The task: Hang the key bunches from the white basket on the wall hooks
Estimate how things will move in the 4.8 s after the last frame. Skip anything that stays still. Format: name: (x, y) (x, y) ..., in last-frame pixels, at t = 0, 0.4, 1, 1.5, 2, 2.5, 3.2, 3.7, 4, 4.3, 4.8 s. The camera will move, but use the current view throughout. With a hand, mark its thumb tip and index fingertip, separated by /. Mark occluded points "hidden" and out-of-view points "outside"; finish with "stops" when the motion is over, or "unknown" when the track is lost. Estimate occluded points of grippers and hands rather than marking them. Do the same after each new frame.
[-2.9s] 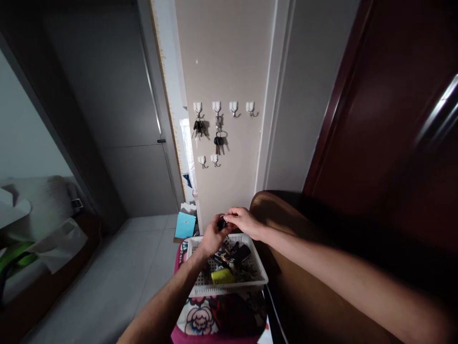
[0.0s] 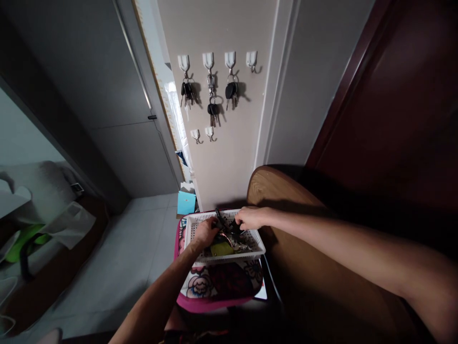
key bunch with brass pendant: hidden hidden hidden hidden (231, 225) (226, 212) (220, 205) (222, 205) (240, 158) (255, 101) (247, 101)
yellow key case with bow and strap: (221, 248) (221, 248) (218, 248) (209, 244) (211, 251) stops
left hand: (217, 230)/(219, 222) (212, 228)/(215, 222) (216, 214)/(216, 216) (201, 208)/(202, 208) (229, 221)/(232, 217) (229, 213)/(227, 213) (217, 196)/(217, 199) (224, 189)/(225, 193) (224, 168)/(225, 165) (226, 154)/(227, 151) (225, 164)/(226, 161)
right hand: (243, 229)/(240, 231) (243, 228)/(239, 229) (240, 245)/(240, 238) (236, 228)/(234, 231) (229, 208)/(229, 210) (227, 193)/(229, 195) (229, 188)/(229, 192) (229, 193)/(226, 196) (244, 137)/(243, 141) (260, 74)/(258, 79) (256, 84)/(253, 84)

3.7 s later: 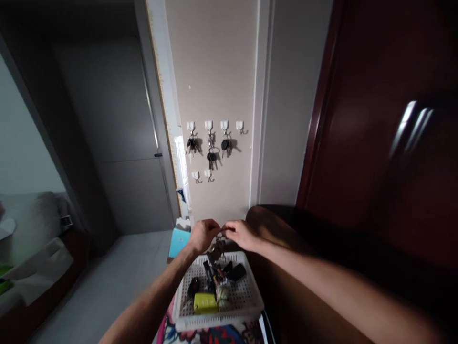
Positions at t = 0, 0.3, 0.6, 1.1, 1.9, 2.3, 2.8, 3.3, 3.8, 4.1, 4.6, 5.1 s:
key bunch with brass pendant: (218, 246) (234, 199) (244, 153) (239, 151) stops
small bunch of black keys: (193, 287) (193, 287) hidden hidden hidden hidden hidden hidden hidden (190, 293) (199, 219) (197, 191)
left hand: (220, 229)/(220, 232) (220, 207)/(221, 205) (221, 195)/(223, 192) (221, 203)/(222, 201) (208, 281)/(211, 275) (207, 281)/(207, 270) (206, 293)/(208, 286) (211, 273)/(213, 274) (190, 284)/(198, 281) (191, 278)/(197, 279) (195, 211)/(198, 209) (194, 184)/(195, 183)
right hand: (225, 233)/(222, 236) (236, 181)/(236, 184) (247, 136)/(245, 139) (245, 140)/(243, 140) (233, 270)/(228, 267) (237, 293)/(232, 279) (237, 298)/(235, 282) (222, 279)/(222, 270) (227, 264)/(227, 265) (229, 271)/(230, 272) (224, 271)/(223, 272) (225, 257)/(223, 259)

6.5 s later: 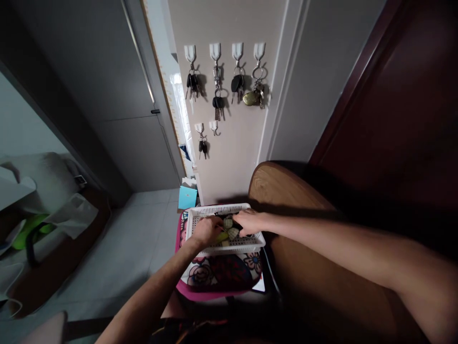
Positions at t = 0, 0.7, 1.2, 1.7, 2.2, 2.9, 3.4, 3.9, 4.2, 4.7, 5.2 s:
bunch of several black-headed keys: (192, 82) (192, 82) (192, 82) (192, 82) (192, 82) (192, 82) (192, 82) (192, 82) (192, 82) (196, 80) (182, 53)
key bunch with brass pendant: (254, 94) (254, 94) (254, 94) (254, 94) (254, 94) (254, 94) (254, 94) (254, 94) (254, 94) (254, 96) (260, 81)
key bunch with black car fob: hidden (230, 210) (228, 201) (223, 179) (216, 147) stops
yellow key case with bow and strap: (222, 235) (206, 225) stops
left hand: (222, 228)/(225, 227) (212, 214)/(215, 207) (215, 195)/(215, 198) (220, 163)/(221, 167) (213, 135)/(215, 136) (220, 208)/(225, 207) (222, 230)/(226, 230) (220, 226)/(226, 226) (200, 154)/(203, 152) (201, 93)/(196, 95) (182, 59)/(186, 62)
right hand: (242, 238)/(238, 225) (229, 207)/(228, 213) (228, 194)/(223, 198) (231, 181)/(229, 186) (233, 189)/(230, 192) (242, 207)/(238, 207) (245, 223)/(240, 220) (242, 210)/(236, 208) (252, 131)/(249, 128) (257, 84)/(255, 91) (253, 58)/(252, 66)

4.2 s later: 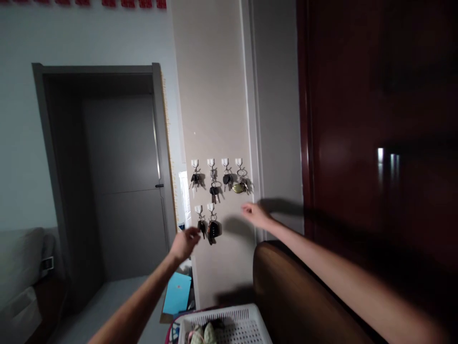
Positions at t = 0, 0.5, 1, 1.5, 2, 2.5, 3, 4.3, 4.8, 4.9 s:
bunch of several black-headed keys: (195, 180) (198, 177) (190, 165) (218, 193) (210, 184) hidden hidden hidden hidden hidden
key bunch with metal clip: (214, 186) (214, 186) (214, 186) (217, 184) (210, 177) hidden hidden hidden hidden hidden
key bunch with brass pendant: (240, 184) (240, 184) (242, 176) (236, 199) (232, 198) hidden hidden hidden hidden hidden
small bunch of black keys: (201, 226) (201, 226) (201, 226) (201, 226) (201, 226) (201, 226) (200, 223) (196, 215) (212, 249) (223, 292)
left hand: (198, 236)/(200, 233) (201, 183)/(197, 183) (189, 165)/(191, 166) (222, 193)/(223, 196) (214, 183)/(215, 188) (213, 329)/(218, 332) (203, 227)/(203, 228) (196, 216)/(197, 216) (211, 251)/(214, 253) (217, 297)/(223, 297)
right hand: (243, 213)/(240, 210) (241, 177)/(241, 181) (235, 164)/(235, 167) (225, 178)/(227, 179) (221, 178)/(222, 180) outside/(238, 332) (212, 228)/(213, 228) (241, 341)/outside outside outside

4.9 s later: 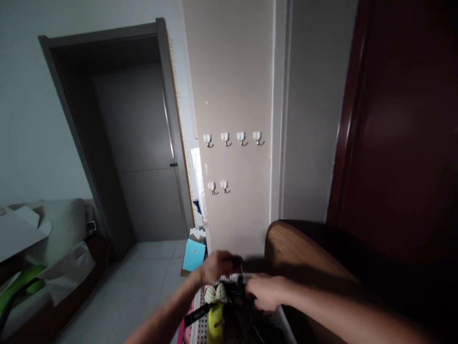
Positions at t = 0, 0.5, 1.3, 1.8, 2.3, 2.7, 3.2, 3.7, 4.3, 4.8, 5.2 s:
bunch of several black-headed keys: hidden hidden hidden hidden hidden hidden hidden hidden hidden (234, 281) (230, 258)
left hand: (230, 265)/(235, 265) (226, 311)/(231, 314) (227, 314)/(230, 304) (227, 314)/(230, 307) (230, 311)/(232, 303) (233, 311)/(234, 301) (232, 321)/(232, 316) (224, 295)/(227, 297) (232, 283)/(232, 285) (229, 270)/(228, 268) (223, 254)/(221, 254)
right hand: (261, 306)/(253, 308) (262, 300)/(255, 302) (249, 323)/(244, 310) (249, 323)/(244, 311) (247, 319)/(242, 304) (252, 314)/(251, 310) (250, 326)/(243, 311) (257, 311)/(254, 312) (234, 293)/(234, 294) (236, 269)/(236, 270) (236, 254)/(236, 259)

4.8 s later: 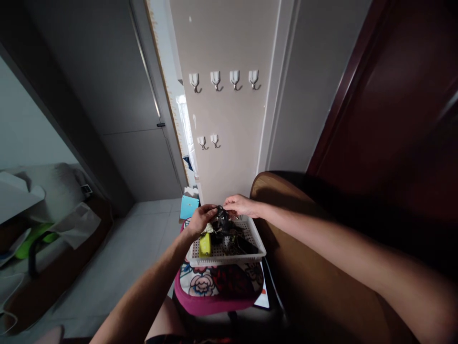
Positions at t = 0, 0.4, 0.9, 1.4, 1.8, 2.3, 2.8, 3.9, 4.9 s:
bunch of several black-headed keys: (222, 217) (219, 200) (207, 147) (198, 100) stops
left hand: (218, 210)/(218, 209) (213, 199)/(211, 200) (203, 157)/(205, 153) (195, 120)/(190, 106) (195, 132)/(193, 122) (230, 224)/(233, 218) (229, 246)/(231, 235) (223, 235)/(229, 235) (226, 210)/(225, 202)
right hand: (224, 209)/(224, 210) (225, 198)/(225, 202) (210, 138)/(210, 142) (199, 90)/(198, 93) (202, 95)/(200, 97) (237, 215)/(235, 214) (247, 249)/(246, 241) (235, 241)/(235, 240) (231, 212)/(227, 215)

